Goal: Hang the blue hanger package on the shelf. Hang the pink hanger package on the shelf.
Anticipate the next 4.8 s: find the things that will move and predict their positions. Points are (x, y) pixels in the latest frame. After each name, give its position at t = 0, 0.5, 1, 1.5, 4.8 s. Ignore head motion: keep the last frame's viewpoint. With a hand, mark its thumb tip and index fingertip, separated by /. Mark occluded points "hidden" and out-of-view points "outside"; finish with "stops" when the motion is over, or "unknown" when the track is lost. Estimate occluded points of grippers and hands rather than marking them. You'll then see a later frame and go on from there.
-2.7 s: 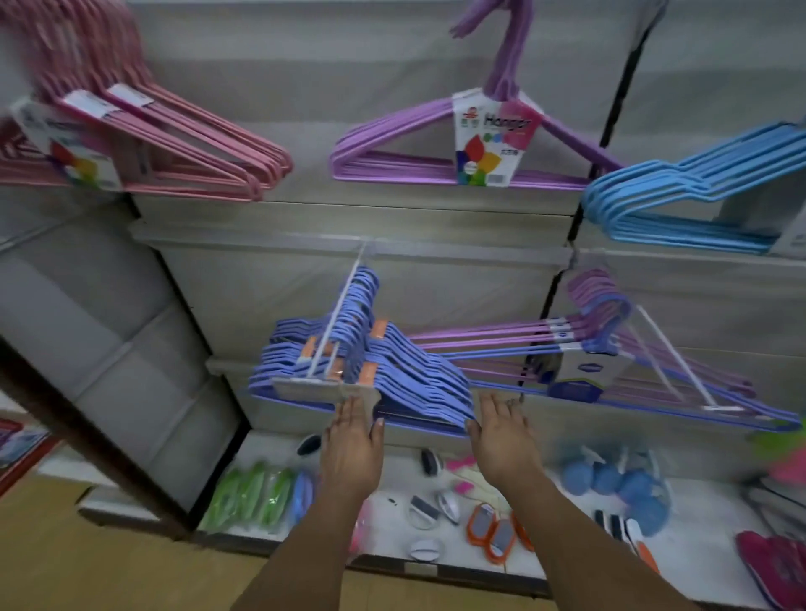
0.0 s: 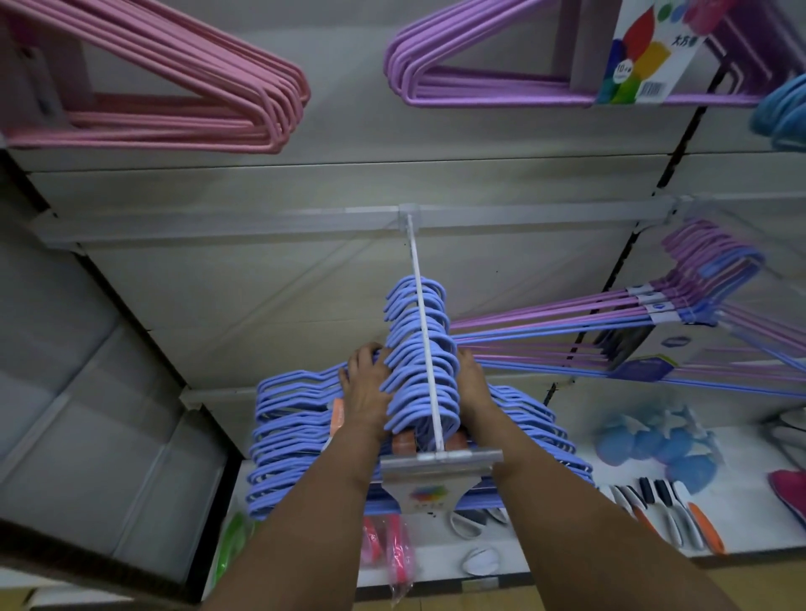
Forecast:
blue hanger package: hidden (425, 416) (423, 413) (419, 402) (421, 361)
pink hanger package: (120, 82) (120, 82) (120, 82) (120, 82) (205, 172)

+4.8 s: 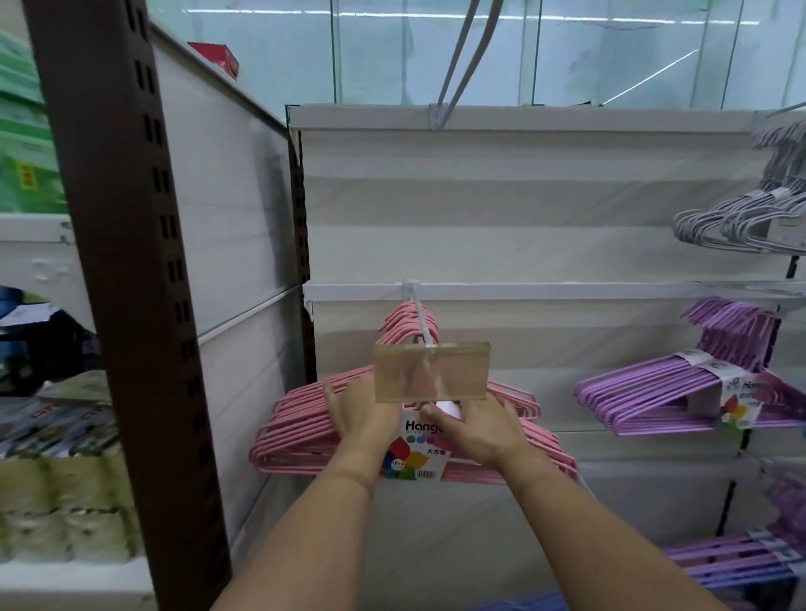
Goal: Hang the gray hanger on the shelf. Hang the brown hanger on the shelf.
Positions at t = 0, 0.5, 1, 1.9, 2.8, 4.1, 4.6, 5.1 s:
pink hanger package: (413, 426) (393, 410) (376, 398) (376, 398) (376, 398) (376, 398) (376, 398) hidden
gray hanger bundle: (762, 217) (762, 217) (762, 217) (759, 220) (725, 227) outside stops
left hand: (381, 375)/(386, 398) (461, 422)/(452, 410) (770, 349)/(735, 336) outside/(763, 198) outside/(753, 213) outside outside outside
right hand: (419, 402)/(436, 387) (586, 444)/(578, 418) outside outside outside outside outside outside

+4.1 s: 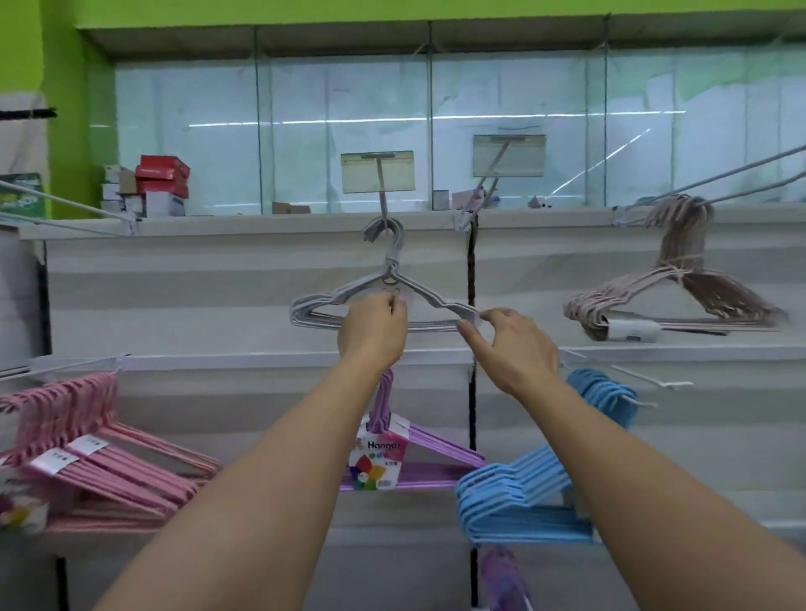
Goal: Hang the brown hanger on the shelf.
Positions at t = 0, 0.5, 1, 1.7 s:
brown hanger bundle: (676, 296) (676, 296) (660, 294) (645, 295)
left hand: (395, 294)/(396, 324) (573, 291)/(565, 329) (629, 283)/(596, 268) (622, 286)/(586, 295)
right hand: (462, 318)/(480, 314) (697, 305)/(705, 313) (748, 293)/(754, 273) (724, 278)/(719, 284)

